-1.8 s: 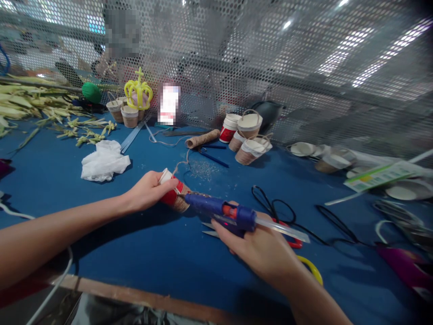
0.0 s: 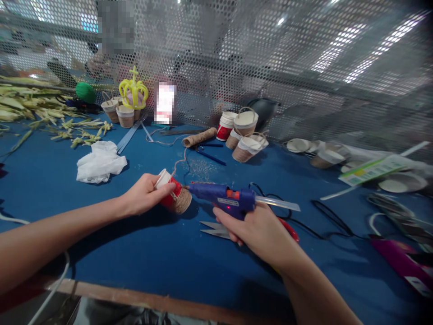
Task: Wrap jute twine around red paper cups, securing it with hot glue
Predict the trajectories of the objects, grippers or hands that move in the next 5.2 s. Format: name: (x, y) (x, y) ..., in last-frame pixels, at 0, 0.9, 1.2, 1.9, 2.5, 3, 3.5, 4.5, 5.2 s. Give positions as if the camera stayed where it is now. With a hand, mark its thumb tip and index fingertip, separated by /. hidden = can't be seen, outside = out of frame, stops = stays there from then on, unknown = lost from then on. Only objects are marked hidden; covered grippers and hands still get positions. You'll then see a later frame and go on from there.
red paper cup partly wrapped in twine: (174, 192) (173, 192) (173, 193) (172, 192) (173, 192) (172, 193) (175, 198) (179, 205) (179, 205)
blue hot glue gun: (226, 198) (225, 202) (225, 207) (218, 214) (244, 189) (225, 169) (221, 177) stops
strand of jute twine: (179, 162) (179, 162) (179, 162) (179, 162) (179, 162) (179, 162) (179, 166) (194, 185) (192, 184)
left hand: (176, 185)/(164, 199) (177, 183)/(176, 195) (178, 184)/(180, 193) (177, 183)/(182, 193) (175, 182)/(170, 195) (175, 185)/(168, 198) (176, 191)/(162, 204) (182, 195)/(173, 206) (180, 200)/(175, 209)
right hand: (214, 208)/(228, 227) (219, 216)/(215, 221) (216, 218)/(227, 240) (213, 219)/(217, 228) (225, 202)/(228, 202) (219, 172)/(227, 182) (178, 176)/(179, 186) (193, 175)/(197, 184) (190, 181)/(195, 191)

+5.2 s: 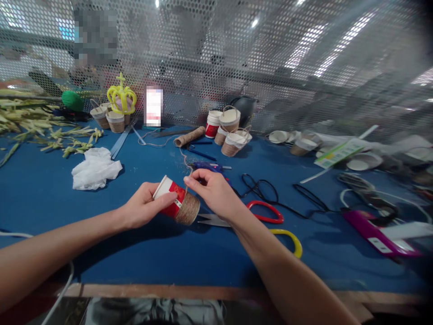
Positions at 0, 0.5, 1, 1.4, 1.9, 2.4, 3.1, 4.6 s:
red paper cup partly wrapped in twine: (177, 200) (177, 201) (173, 193) (168, 185) (170, 185) (168, 184) (174, 196) (170, 192)
blue hot glue gun: (211, 169) (211, 169) (211, 169) (211, 169) (211, 169) (211, 169) (211, 169) (233, 163)
strand of jute twine: (187, 180) (186, 180) (186, 173) (173, 163) (173, 163) (173, 163) (179, 174) (174, 166)
left hand: (177, 195)/(173, 205) (177, 198)/(172, 210) (175, 181)/(174, 191) (167, 173)/(173, 181) (172, 177)/(176, 182) (169, 168)/(173, 174) (179, 196)/(175, 201) (172, 192)/(171, 200)
right hand: (184, 178)/(190, 187) (183, 181)/(188, 189) (190, 168)/(186, 180) (174, 191)/(180, 170) (173, 191)/(178, 174) (174, 196)/(177, 175) (181, 187)/(175, 180) (219, 175)/(221, 178)

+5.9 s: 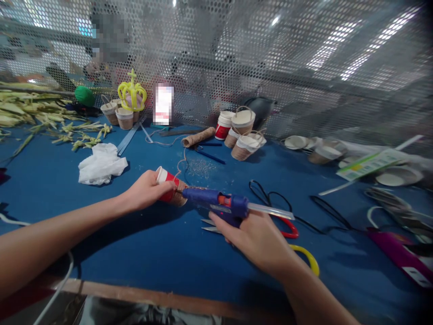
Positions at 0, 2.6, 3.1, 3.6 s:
blue hot glue gun: (218, 204) (217, 207) (221, 204) (222, 191)
right hand: (213, 210)/(213, 215) (219, 212)/(211, 214) (217, 213)/(214, 212) (212, 201)/(228, 219)

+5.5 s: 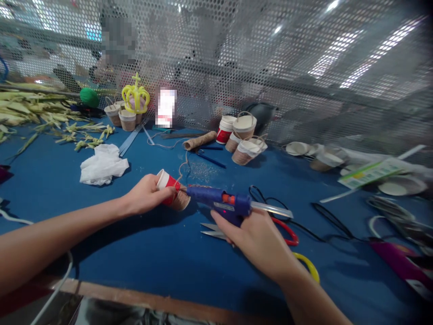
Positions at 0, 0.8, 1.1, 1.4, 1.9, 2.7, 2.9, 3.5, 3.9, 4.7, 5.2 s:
red paper cup partly wrapped in twine: hidden (172, 187) (171, 185) (172, 187) (178, 197) (181, 208) (182, 208) (181, 206) (180, 206) (175, 190) (175, 191)
blue hot glue gun: (222, 202) (235, 182) (230, 173) (226, 172) (220, 177) stops
strand of jute twine: (181, 168) (181, 168) (181, 168) (181, 168) (184, 174) (194, 190) (193, 192) (193, 182) (191, 182) (184, 164) (184, 164)
right hand: (216, 210)/(217, 223) (223, 189)/(228, 190) (225, 175)/(230, 184) (220, 173)/(220, 183) (184, 177)/(177, 188) (194, 180)/(196, 188) (192, 182)/(196, 190) (190, 185)/(194, 196) (188, 186)/(192, 197) (181, 196)/(186, 178) (181, 197)/(186, 179)

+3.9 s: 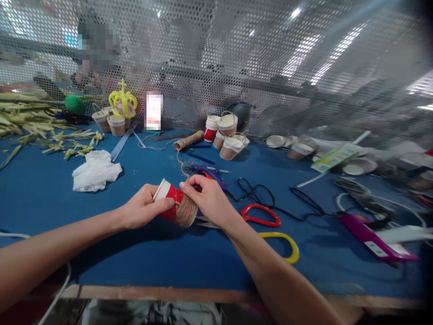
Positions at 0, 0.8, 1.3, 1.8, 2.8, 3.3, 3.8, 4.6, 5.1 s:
red paper cup partly wrapped in twine: (175, 202) (169, 188) (170, 189) (169, 188) (170, 201) (167, 198) (173, 185) stops
blue hot glue gun: (208, 172) (208, 172) (208, 172) (208, 172) (208, 172) (208, 172) (212, 169) (220, 159) (216, 182)
strand of jute twine: (183, 179) (175, 164) (175, 164) (175, 164) (164, 170) (165, 171) (169, 150) stops
left hand: (176, 202)/(171, 209) (170, 181)/(174, 186) (170, 182)/(175, 188) (170, 172)/(176, 179) (175, 184)/(165, 202) (175, 194)/(171, 202) (175, 177)/(167, 192) (175, 180)/(172, 194) (174, 173)/(169, 188)
right hand: (181, 183)/(185, 193) (175, 193)/(178, 176) (175, 194)/(178, 177) (176, 197)/(181, 176) (165, 173)/(158, 186) (160, 186)/(161, 193) (209, 163)/(209, 168) (216, 169)/(217, 170) (207, 187)/(210, 197)

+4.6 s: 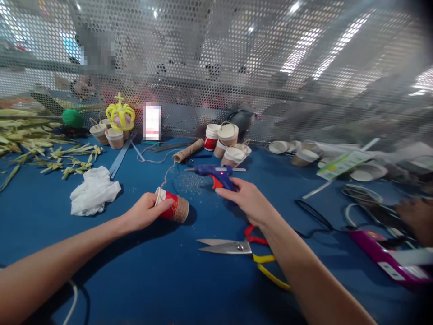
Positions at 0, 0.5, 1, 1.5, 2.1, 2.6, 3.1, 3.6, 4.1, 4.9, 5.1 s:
blue hot glue gun: (219, 175) (216, 203) (212, 209) (213, 212) (210, 215) (211, 212) (213, 208) (214, 206) (214, 207) (209, 215) (208, 217)
left hand: (173, 202)/(171, 215) (172, 193)/(168, 208) (175, 192)/(178, 203) (174, 191)/(175, 204) (173, 191)/(176, 202) (173, 194)/(178, 203) (172, 197)/(169, 211) (172, 200)/(166, 213) (173, 197)/(170, 210) (172, 193)/(175, 204) (172, 191)/(174, 205)
right hand: (216, 187)/(217, 186) (207, 210)/(210, 220) (205, 214)/(206, 219) (209, 217)/(203, 221) (209, 218)/(202, 225) (209, 215)/(203, 221) (207, 213)/(204, 214) (207, 211)/(212, 222) (207, 212)/(211, 220) (208, 218)/(202, 224) (207, 219)/(203, 226)

